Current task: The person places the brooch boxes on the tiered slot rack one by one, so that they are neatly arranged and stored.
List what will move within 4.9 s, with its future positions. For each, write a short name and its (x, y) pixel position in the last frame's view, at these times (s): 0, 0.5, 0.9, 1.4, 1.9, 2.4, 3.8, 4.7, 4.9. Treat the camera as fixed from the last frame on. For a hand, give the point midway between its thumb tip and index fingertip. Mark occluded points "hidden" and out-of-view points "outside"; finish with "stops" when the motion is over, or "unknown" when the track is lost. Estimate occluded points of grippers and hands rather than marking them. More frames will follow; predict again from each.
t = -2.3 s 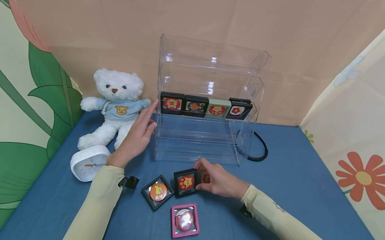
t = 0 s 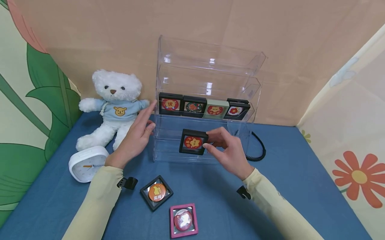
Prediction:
black brooch box with red badge: (193, 143) (189, 131) (186, 124) (177, 124) (169, 127) stops
right hand: (202, 141) (198, 131) (194, 124) (184, 124) (176, 126) (175, 127) (185, 135) (192, 159) (193, 166)

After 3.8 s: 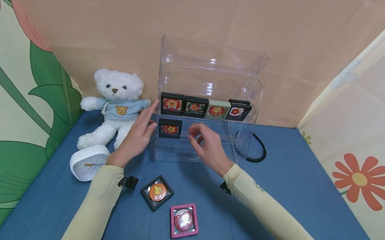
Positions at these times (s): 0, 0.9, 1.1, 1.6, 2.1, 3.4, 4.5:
right hand: (186, 135) (194, 159) (194, 166) (195, 187) (196, 202) (191, 218) (190, 220)

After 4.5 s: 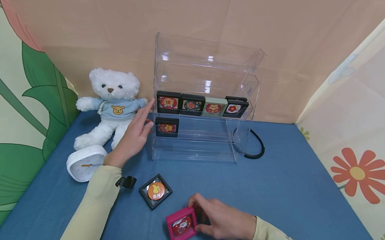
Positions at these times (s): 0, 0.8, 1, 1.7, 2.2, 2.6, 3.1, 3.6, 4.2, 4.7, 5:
pink brooch box: (182, 225) (184, 211) (189, 200) (201, 161) (202, 144) (200, 134) (198, 124) (194, 124) (190, 127) stops
right hand: (188, 218) (191, 204) (195, 194) (209, 161) (209, 144) (206, 133) (204, 124) (200, 124) (196, 126) stops

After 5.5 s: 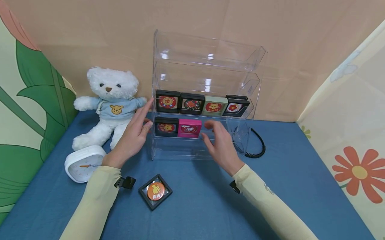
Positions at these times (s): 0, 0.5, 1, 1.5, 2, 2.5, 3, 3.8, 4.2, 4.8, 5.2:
right hand: (200, 130) (198, 142) (193, 159) (188, 172) (182, 183) (175, 187) (169, 185) (160, 184) (160, 185) (165, 188) (166, 189)

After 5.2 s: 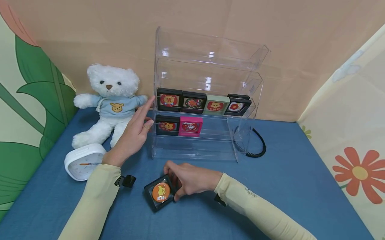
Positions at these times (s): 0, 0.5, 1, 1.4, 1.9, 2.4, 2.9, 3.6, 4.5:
black brooch box with orange badge: (160, 193) (162, 195) (168, 187) (183, 169) (206, 143) (217, 127) (216, 122) (213, 126) (213, 128)
right hand: (166, 188) (166, 186) (173, 180) (190, 164) (214, 141) (226, 128) (224, 122) (220, 125) (218, 126)

